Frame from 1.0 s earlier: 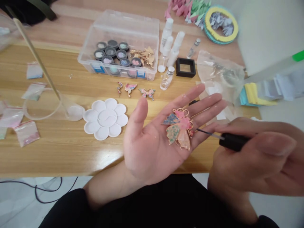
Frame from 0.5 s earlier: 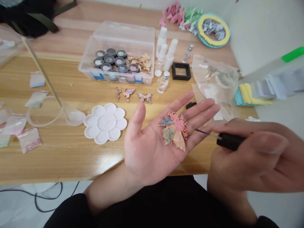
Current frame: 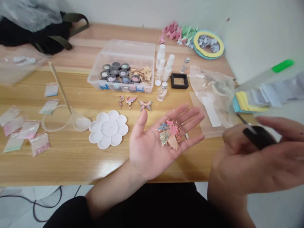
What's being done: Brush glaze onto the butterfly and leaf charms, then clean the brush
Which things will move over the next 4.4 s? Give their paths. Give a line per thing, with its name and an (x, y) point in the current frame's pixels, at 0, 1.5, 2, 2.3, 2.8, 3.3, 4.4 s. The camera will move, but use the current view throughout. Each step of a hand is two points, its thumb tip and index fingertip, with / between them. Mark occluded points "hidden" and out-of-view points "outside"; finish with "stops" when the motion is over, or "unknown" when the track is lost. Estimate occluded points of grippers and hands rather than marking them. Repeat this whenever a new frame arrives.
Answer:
multicolored leaf charm: (170, 134) (182, 141) (180, 131) (159, 114) (161, 113) stops
black-capped glaze brush: hidden (197, 134) (192, 122) (164, 106) (167, 104) (239, 136) (279, 144)
crumpled white tissue: (260, 149) (260, 149) (260, 149) (260, 149) (260, 149) (260, 149) (256, 141)
left hand: (146, 106)/(188, 105) (164, 112)/(200, 120) (144, 125)/(156, 126) (104, 133)/(119, 132) (124, 137)/(135, 138) (183, 139)/(192, 144) (196, 134)/(202, 137)

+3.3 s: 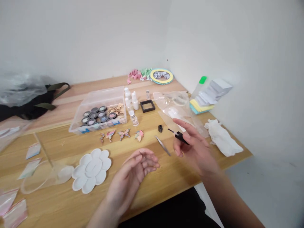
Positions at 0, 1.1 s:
black-capped glaze brush: (180, 137) (228, 130)
crumpled white tissue: (223, 138) (217, 133)
left hand: (144, 153)/(152, 155) (162, 145)/(166, 146)
right hand: (181, 132)/(170, 121) (219, 130)/(227, 121)

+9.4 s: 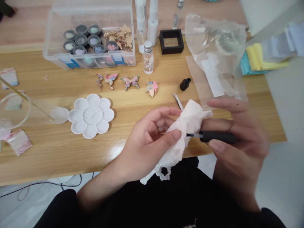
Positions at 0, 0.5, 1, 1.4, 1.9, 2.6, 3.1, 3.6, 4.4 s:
black-capped glaze brush: hidden hidden (220, 135) (215, 136) (213, 142) (206, 127) (185, 117) (195, 117) (199, 118)
crumpled white tissue: (175, 142) (174, 141) (174, 142) (176, 142) (174, 150) (168, 142) (158, 139) (170, 148) (178, 151)
left hand: (190, 131)/(184, 114) (185, 130)/(181, 110) (187, 134)/(181, 112) (192, 137)/(182, 115) (194, 139)/(187, 121) (179, 132)/(174, 116) (144, 127)/(156, 111) (149, 114)/(170, 110) (178, 119)/(177, 119)

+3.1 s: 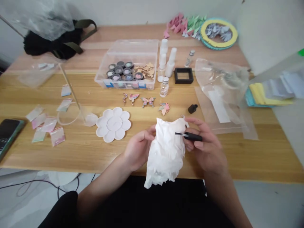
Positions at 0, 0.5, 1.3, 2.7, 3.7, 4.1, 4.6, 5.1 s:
black-capped glaze brush: (190, 136) (199, 137) (203, 139) (162, 121) (152, 122) (149, 125) (157, 128) (160, 132)
crumpled white tissue: (166, 152) (176, 161) (183, 165) (163, 150) (163, 150) (163, 150) (163, 150) (163, 152)
metal tweezers: (186, 120) (186, 120) (186, 120) (191, 124) (191, 132) (174, 138) stops
left hand: (157, 139)/(167, 128) (162, 129)/(178, 129) (185, 136)/(184, 137) (167, 119)/(171, 127) (160, 122)/(158, 120) (158, 125)/(156, 128) (168, 131)/(165, 132) (168, 134)/(167, 135)
right hand: (192, 139)/(187, 120) (200, 132)/(191, 121) (206, 133)/(194, 121) (190, 130)/(192, 124) (187, 132)/(185, 127) (179, 140)/(172, 137) (176, 140)/(171, 140) (178, 141)/(171, 140)

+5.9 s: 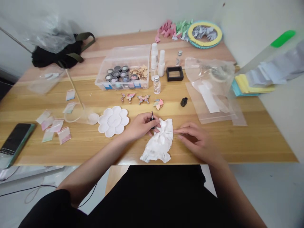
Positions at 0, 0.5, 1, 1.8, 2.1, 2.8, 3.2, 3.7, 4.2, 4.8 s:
black-capped glaze brush: (152, 118) (153, 119) (155, 125) (147, 112) (155, 119) (151, 116) (144, 115) (157, 120) (165, 123) (169, 124)
crumpled white tissue: (159, 142) (158, 140) (159, 141) (158, 140) (158, 140) (158, 140) (174, 143) (186, 138) (191, 131) (189, 132)
metal tweezers: (175, 131) (168, 130) (168, 130) (174, 133) (171, 132) (196, 122) (183, 123) (197, 119) (206, 110) (210, 108)
left hand: (161, 121)/(159, 124) (161, 121)/(160, 124) (161, 127)/(162, 130) (156, 113)/(156, 115) (161, 122)/(163, 122) (159, 118)/(160, 119) (151, 111)/(153, 113) (161, 114)/(164, 117) (170, 118)/(169, 123) (193, 138)/(174, 126)
right hand: (179, 134)/(174, 133) (173, 132)/(166, 132) (173, 132)/(167, 131) (176, 133)/(169, 132) (177, 134)/(169, 132) (196, 127)/(195, 121) (181, 133)/(180, 119) (190, 130)/(196, 117) (196, 125)/(201, 112) (196, 124)/(204, 111)

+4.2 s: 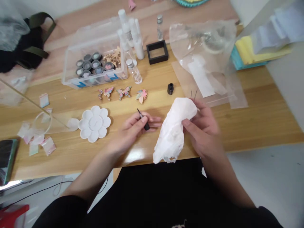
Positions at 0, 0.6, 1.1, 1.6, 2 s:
black-capped glaze brush: (144, 122) (145, 125) (138, 124) (145, 134) (130, 128)
crumpled white tissue: (173, 130) (168, 135) (169, 134) (177, 131) (171, 133)
metal tweezers: (193, 98) (196, 97) (200, 96) (201, 100) (240, 109)
left hand: (149, 116)/(150, 121) (173, 141)/(152, 127) (159, 130)/(145, 123) (171, 152)/(153, 139) (152, 134)/(140, 130)
right hand: (181, 119)/(188, 101) (180, 120)/(189, 100) (184, 117)/(196, 99) (188, 115)/(205, 99) (213, 118)/(227, 99)

